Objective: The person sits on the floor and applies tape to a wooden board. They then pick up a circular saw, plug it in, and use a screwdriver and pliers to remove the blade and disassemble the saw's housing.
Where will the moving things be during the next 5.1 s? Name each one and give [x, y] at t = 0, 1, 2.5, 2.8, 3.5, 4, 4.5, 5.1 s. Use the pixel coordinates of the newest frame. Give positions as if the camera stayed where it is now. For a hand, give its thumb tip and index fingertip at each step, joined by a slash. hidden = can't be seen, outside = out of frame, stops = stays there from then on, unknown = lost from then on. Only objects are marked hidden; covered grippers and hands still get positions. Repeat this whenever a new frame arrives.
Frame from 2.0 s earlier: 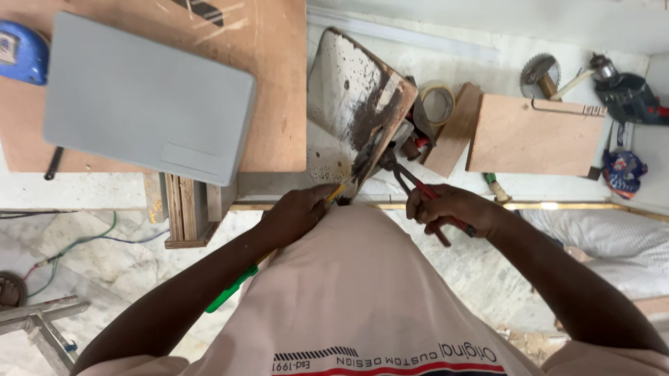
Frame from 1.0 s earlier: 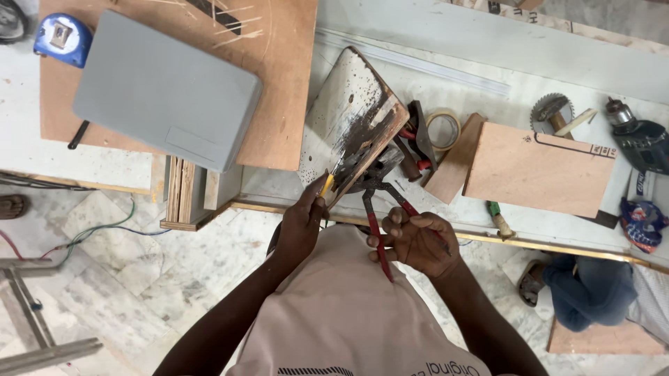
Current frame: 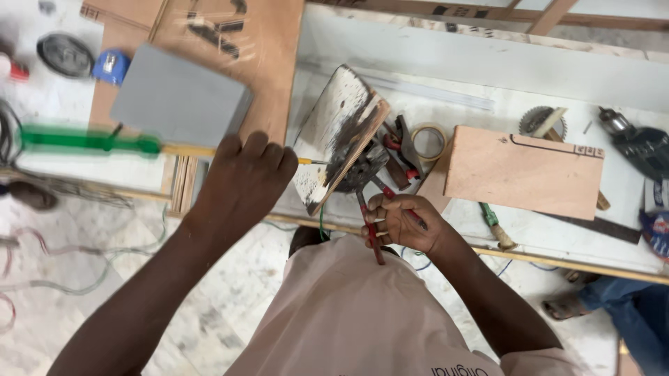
long screwdriver with green handle and yellow shaft: [188, 150] [287, 51] [318, 40] [320, 38] [325, 39] [321, 34] [327, 34] [329, 36]
red-handled pliers: [376, 205] [369, 205] [370, 210] [368, 210] [366, 209] [362, 209] [366, 209] [391, 206]
green circular saw with plywood base: [345, 144] [345, 144] [342, 154] [341, 154] [340, 154] [343, 157] [343, 155] [347, 160]
left hand: [274, 175]/[276, 163] [312, 101]/[322, 105] [341, 132]/[385, 105] [341, 133]/[381, 107] [341, 129]/[384, 105] stops
right hand: [387, 203]/[374, 208] [370, 208]/[357, 214] [366, 212]/[354, 215] [361, 214]/[352, 218] [359, 216]/[351, 218] [363, 220]/[350, 220] [364, 219]/[352, 217] [387, 224]/[391, 219]

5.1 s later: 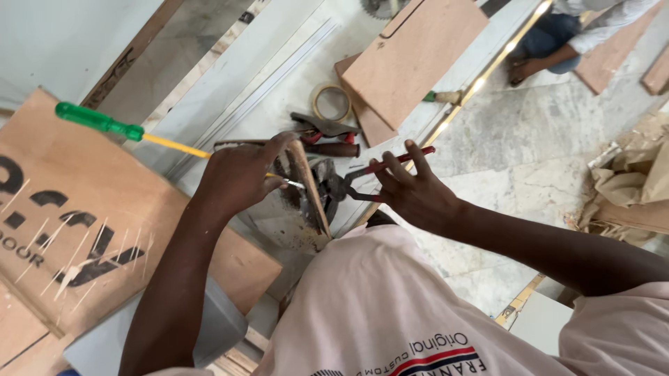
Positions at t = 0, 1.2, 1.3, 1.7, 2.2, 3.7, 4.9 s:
long screwdriver with green handle and yellow shaft: [178, 146] [177, 153] [177, 157] [174, 182] [180, 180] [184, 172] [185, 172]
red-handled pliers: [374, 182] [381, 194] [383, 197] [381, 200] [380, 202] [368, 200] [368, 203]
left hand: [282, 187]/[287, 132] [275, 181]/[277, 130] [276, 183]/[276, 129] [272, 199]/[273, 133] [277, 195]/[273, 126] [281, 192]/[279, 127] [284, 191]/[278, 128]
right hand: [389, 197]/[385, 189] [391, 218]/[381, 216] [391, 220]/[381, 216] [393, 226]/[380, 221] [391, 228]/[377, 222] [378, 221]/[371, 208] [388, 231]/[370, 184]

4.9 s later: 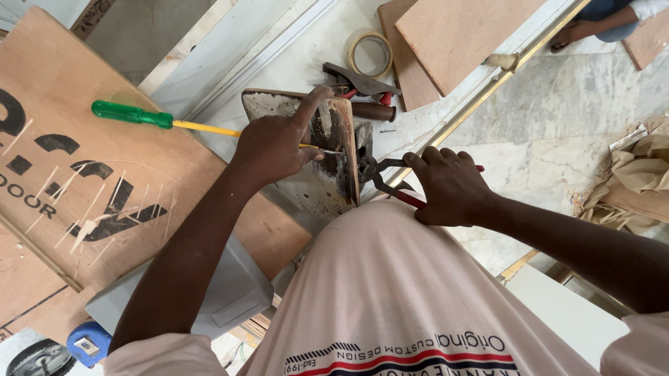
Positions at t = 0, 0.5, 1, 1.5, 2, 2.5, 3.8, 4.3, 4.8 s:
red-handled pliers: [408, 180] [407, 187] [409, 183] [407, 185] [411, 189] [417, 194] [410, 170] [407, 176] [430, 176]
right hand: [428, 212]/[412, 159] [421, 218]/[409, 164] [420, 219]/[407, 168] [432, 215]/[410, 193] [424, 223]/[419, 177] [434, 217]/[417, 197] [433, 199]/[422, 193] [423, 204]/[410, 195] [445, 209]/[433, 195]

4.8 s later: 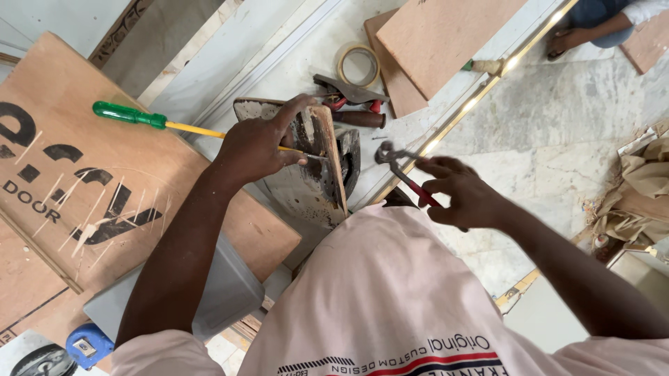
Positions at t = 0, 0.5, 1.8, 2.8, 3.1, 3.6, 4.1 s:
long screwdriver with green handle and yellow shaft: [207, 132] [204, 132] [124, 195] [279, 210] [287, 265] stops
red-handled pliers: [420, 180] [384, 145] [410, 173] stops
green circular saw with plywood base: [322, 162] [324, 164] [323, 160] [334, 147] [341, 149] [351, 152] [343, 153]
left hand: [302, 166]/[306, 95] [301, 166]/[306, 97] [283, 182]/[284, 155] [262, 197]/[247, 194] [333, 191]/[309, 174] [363, 207]/[322, 177] [365, 198]/[319, 167]
right hand: [435, 210]/[422, 197] [380, 169]/[382, 159] [349, 156]/[348, 122] [358, 146]/[344, 114] [356, 147]/[346, 112] [360, 135]/[356, 102] [348, 157]/[358, 145]

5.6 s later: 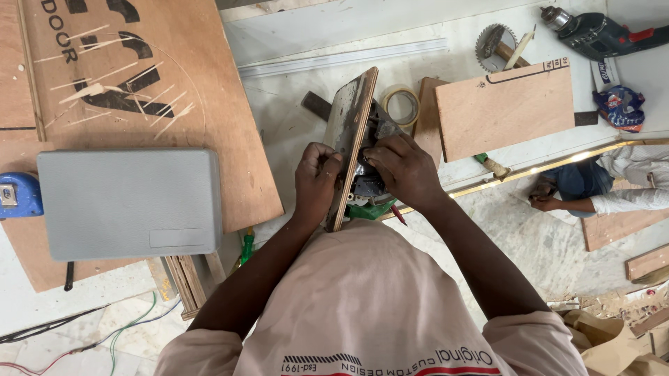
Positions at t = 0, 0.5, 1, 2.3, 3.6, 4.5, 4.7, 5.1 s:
small black blade bolt with flange: [367, 157] [367, 156] [364, 156] [365, 157] [367, 155] [394, 144] [370, 152] [366, 154]
right hand: [369, 161]/[371, 154] [373, 158]/[377, 155] [370, 158]/[374, 154] [368, 157]/[374, 153] [363, 163]/[371, 151] [404, 136]/[395, 135] [372, 158]/[373, 145] [366, 162]/[370, 150]

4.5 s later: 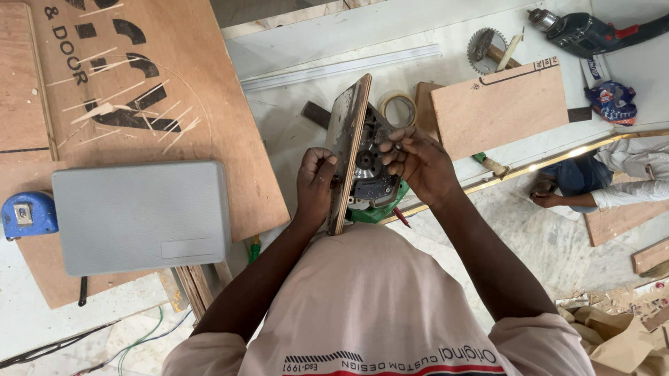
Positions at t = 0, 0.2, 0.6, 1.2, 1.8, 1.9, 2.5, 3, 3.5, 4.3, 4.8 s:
silver saw blade with holes: [364, 162] [362, 165] [360, 167] [359, 167] [355, 157] [349, 154] [327, 141] [266, 98] [157, 92] [143, 110] [143, 110]
small black blade bolt with flange: [395, 147] [372, 156] [368, 158] [370, 160] [420, 155] [420, 156] [384, 180] [381, 184] [382, 182] [438, 174] [437, 163]
left hand: [333, 159]/[334, 161] [333, 159]/[334, 160] [332, 159]/[333, 161] [332, 159]/[333, 160] [325, 160]/[326, 160] [318, 160]/[320, 160] [299, 156]/[303, 157] [239, 131]/[236, 130] [117, 111]/[82, 84] [350, 197]/[338, 165] [352, 189]/[335, 165]
right hand: [404, 139]/[395, 138] [373, 162]/[374, 150] [369, 166]/[371, 154] [368, 170]/[376, 150] [431, 154]/[418, 143] [429, 155]/[415, 146] [379, 187]/[379, 167] [376, 189]/[377, 172] [377, 188]/[377, 174] [428, 175]/[441, 165] [435, 164]/[441, 155]

